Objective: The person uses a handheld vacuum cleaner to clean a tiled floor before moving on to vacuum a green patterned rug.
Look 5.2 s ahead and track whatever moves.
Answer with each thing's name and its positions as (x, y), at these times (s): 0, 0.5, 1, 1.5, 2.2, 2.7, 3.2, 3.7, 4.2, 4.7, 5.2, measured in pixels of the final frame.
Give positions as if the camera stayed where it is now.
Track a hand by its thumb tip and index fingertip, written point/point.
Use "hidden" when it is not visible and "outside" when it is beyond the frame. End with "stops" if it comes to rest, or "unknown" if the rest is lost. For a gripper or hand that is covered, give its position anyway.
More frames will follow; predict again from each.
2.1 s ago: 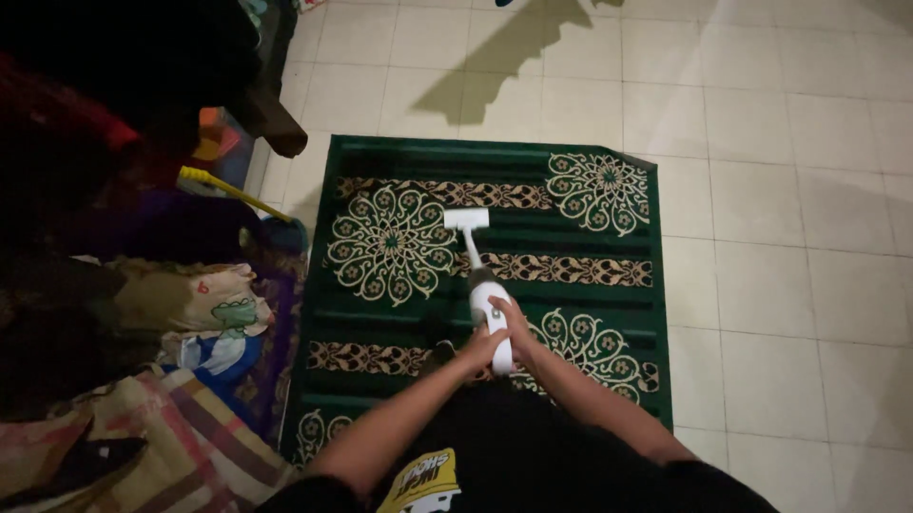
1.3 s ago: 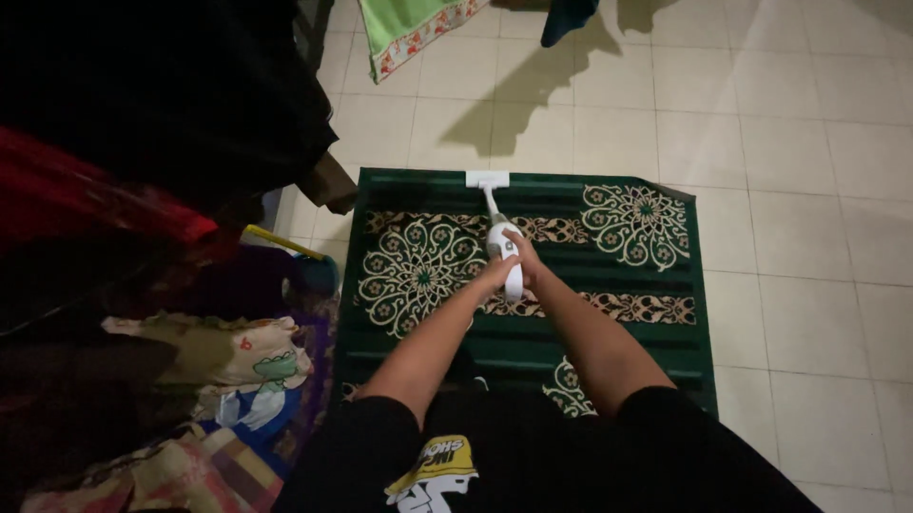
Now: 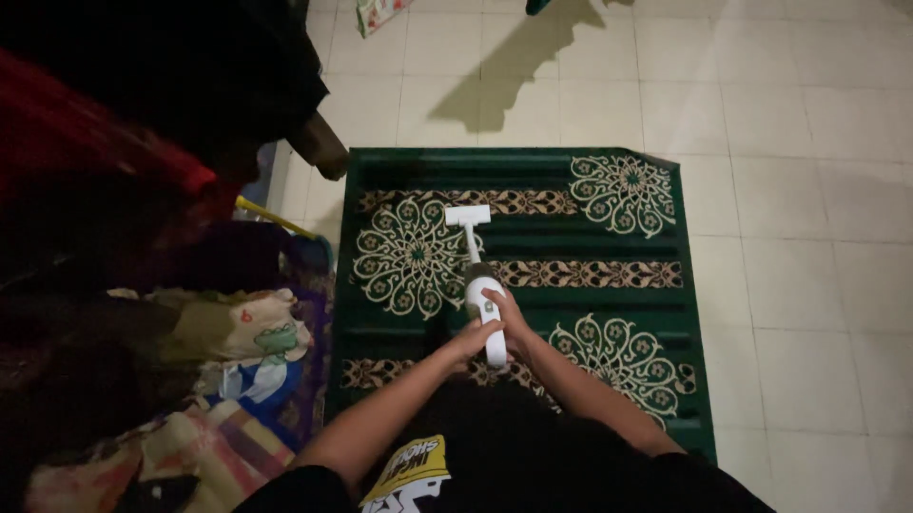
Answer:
white handheld stick vacuum cleaner: (481, 279) (484, 202) (476, 191) (481, 300) (467, 224) (471, 226) (471, 304) (471, 312) (470, 277) (469, 332) (464, 398)
left hand: (502, 322)/(506, 322) (501, 220)/(506, 229) (495, 211)/(497, 216) (511, 353)/(515, 347) (486, 248)/(490, 254) (488, 246)/(489, 257) (492, 339)/(497, 341) (487, 345)/(488, 336) (484, 302)/(486, 301) (486, 370)/(491, 366) (482, 446)/(493, 436)
right hand: (488, 290)/(486, 286) (489, 197)/(474, 218) (478, 191)/(467, 210) (491, 312)/(485, 316) (468, 221)/(461, 229) (473, 226)/(463, 236) (479, 310)/(474, 313) (474, 318)/(465, 322) (472, 277)/(464, 287) (473, 342)/(467, 345) (471, 406)/(468, 405)

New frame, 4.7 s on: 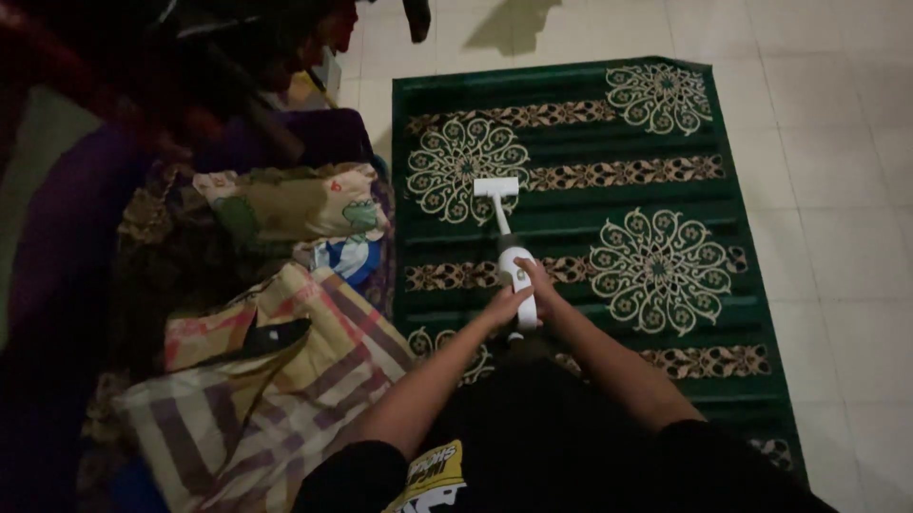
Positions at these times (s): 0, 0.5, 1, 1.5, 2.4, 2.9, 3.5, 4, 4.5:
white handheld stick vacuum cleaner: (512, 252) (513, 310) (512, 267) (512, 255) (525, 256) (535, 308) (534, 214) (532, 185) (556, 282)
left hand: (531, 287)/(534, 286) (534, 351)/(543, 344) (531, 295)/(535, 294) (530, 302)/(528, 292) (544, 290)/(543, 286) (558, 349)/(561, 340) (554, 246)/(550, 241) (552, 208)/(551, 212) (575, 321)/(576, 317)
right hand: (517, 260)/(511, 264) (520, 317)/(516, 318) (523, 267)/(517, 273) (516, 265)/(516, 261) (524, 263)/(520, 264) (539, 321)/(537, 314) (537, 219)/(537, 219) (533, 185)/(530, 189) (559, 294)/(556, 288)

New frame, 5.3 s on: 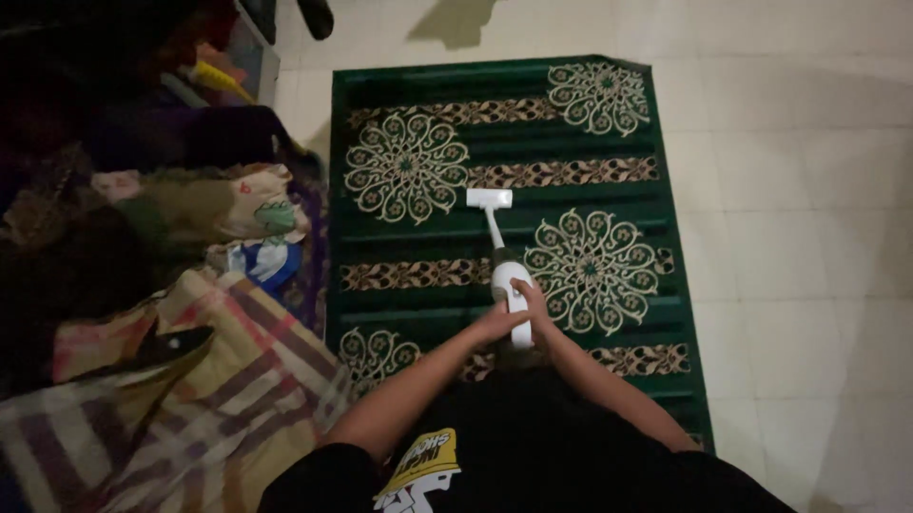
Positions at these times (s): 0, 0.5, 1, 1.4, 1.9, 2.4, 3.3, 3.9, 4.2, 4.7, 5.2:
white handheld stick vacuum cleaner: (506, 266) (515, 191) (519, 203) (527, 274) (528, 316) (534, 236) (551, 272) (557, 356) (564, 324) (583, 245) (595, 184)
left hand: (531, 313)/(533, 304) (539, 219)/(538, 221) (541, 235)/(541, 232) (554, 315)/(552, 307) (552, 369)/(553, 352) (552, 274)/(552, 267) (572, 317)/(572, 309) (577, 413)/(583, 399) (580, 380)/(586, 365) (602, 287)/(601, 274) (616, 209)/(608, 213)
right hand: (517, 281)/(513, 280) (521, 195)/(518, 198) (524, 211)/(522, 211) (537, 288)/(534, 283) (536, 334)/(536, 327) (535, 246)/(537, 241) (555, 289)/(556, 281) (565, 378)/(566, 366) (572, 346)/(571, 335) (585, 259)/(585, 254) (597, 184)/(592, 186)

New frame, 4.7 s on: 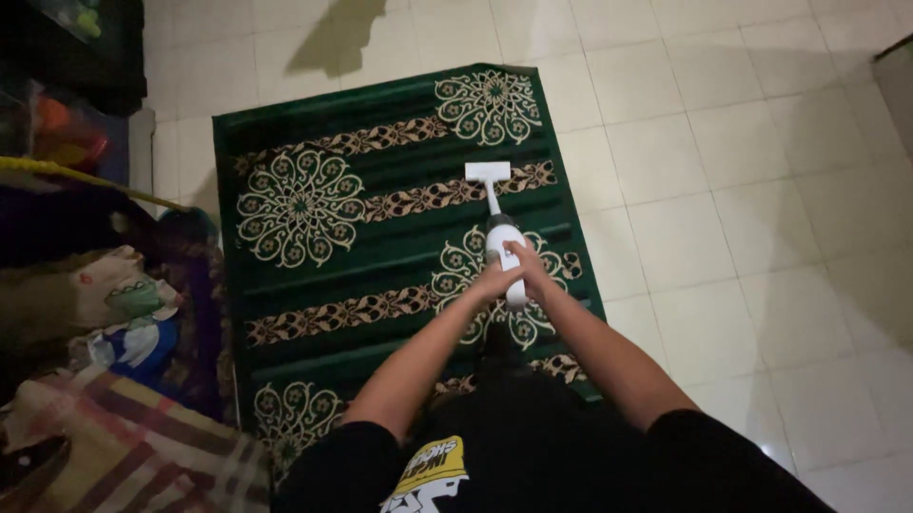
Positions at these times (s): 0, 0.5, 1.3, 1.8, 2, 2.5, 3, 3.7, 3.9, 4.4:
white handheld stick vacuum cleaner: (502, 231) (503, 172) (536, 268) (562, 269) (557, 237) (540, 170) (570, 262) (569, 263) (563, 224) (551, 195)
left hand: (527, 267)/(525, 256) (526, 192)/(521, 197) (563, 303)/(560, 293) (594, 316)/(591, 305) (585, 276)/(582, 268) (566, 196)/(562, 200) (601, 294)/(591, 288) (598, 305)/(591, 301) (589, 258)/(584, 257) (575, 215)/(572, 222)
right hand: (506, 243)/(507, 239) (503, 171)/(500, 174) (542, 282)/(541, 274) (571, 288)/(571, 279) (564, 248)/(563, 239) (544, 175)/(541, 177) (578, 270)/(574, 265) (577, 280)/(581, 268) (567, 236)/(570, 226) (555, 198)/(554, 197)

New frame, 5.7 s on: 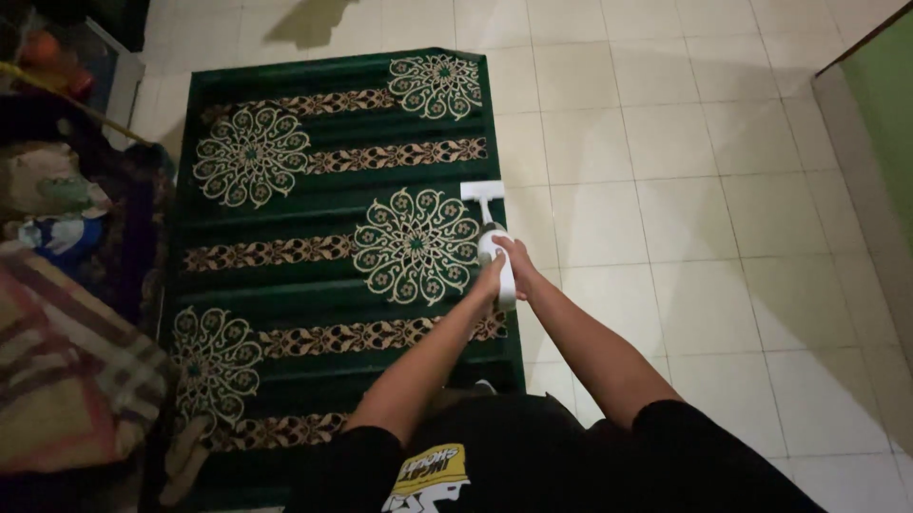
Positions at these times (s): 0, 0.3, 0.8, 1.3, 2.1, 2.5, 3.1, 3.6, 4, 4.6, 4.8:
white handheld stick vacuum cleaner: (494, 241) (491, 266) (484, 338) (484, 331) (494, 235) (496, 237) (471, 339) (439, 328) (441, 264) (448, 267) (453, 293)
left hand: (500, 251)/(515, 263) (499, 283)/(514, 295) (498, 363)/(514, 371) (494, 363)/(511, 370) (502, 255)/(512, 265) (502, 259)/(513, 270) (485, 369)/(500, 376) (450, 360)/(465, 362) (448, 286)/(460, 291) (451, 288)/(463, 293) (461, 318)/(473, 324)
right hand: (495, 236)/(492, 244) (494, 266)/(493, 268) (487, 351)/(487, 346) (486, 350)/(494, 337) (492, 241)/(498, 237) (495, 245)/(497, 242) (475, 355)/(468, 358) (441, 346)/(440, 341) (437, 277)/(439, 272) (439, 279)/(451, 272) (449, 310)/(452, 305)

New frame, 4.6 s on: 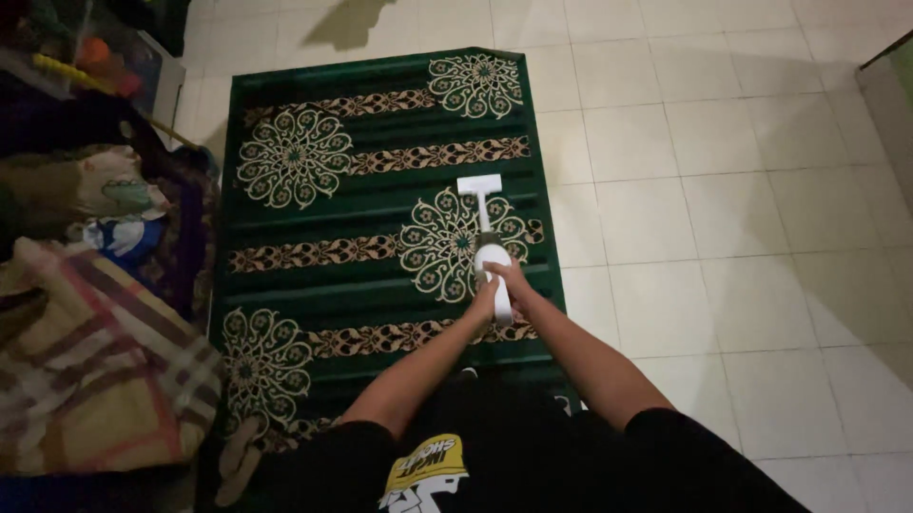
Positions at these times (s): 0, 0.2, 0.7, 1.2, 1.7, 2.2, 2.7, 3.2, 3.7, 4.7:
white handheld stick vacuum cleaner: (491, 251) (497, 277) (492, 346) (481, 337) (458, 265) (435, 210) (421, 200) (406, 290) (372, 287) (352, 220)
left hand: (494, 272)/(505, 277) (505, 302)/(516, 308) (507, 370)/(519, 370) (499, 363)/(505, 361) (475, 284)/(481, 288) (447, 229)/(457, 233) (426, 210)/(442, 225) (418, 313)/(431, 324) (382, 310)/(399, 326) (365, 241)/(382, 254)
right hand: (485, 262)/(494, 256) (496, 292)/(497, 288) (497, 360)/(488, 366) (487, 355)/(480, 357) (460, 273)/(455, 277) (434, 215)/(431, 219) (418, 197)/(414, 212) (407, 302)/(409, 301) (387, 294)/(376, 310) (345, 227)/(344, 233)

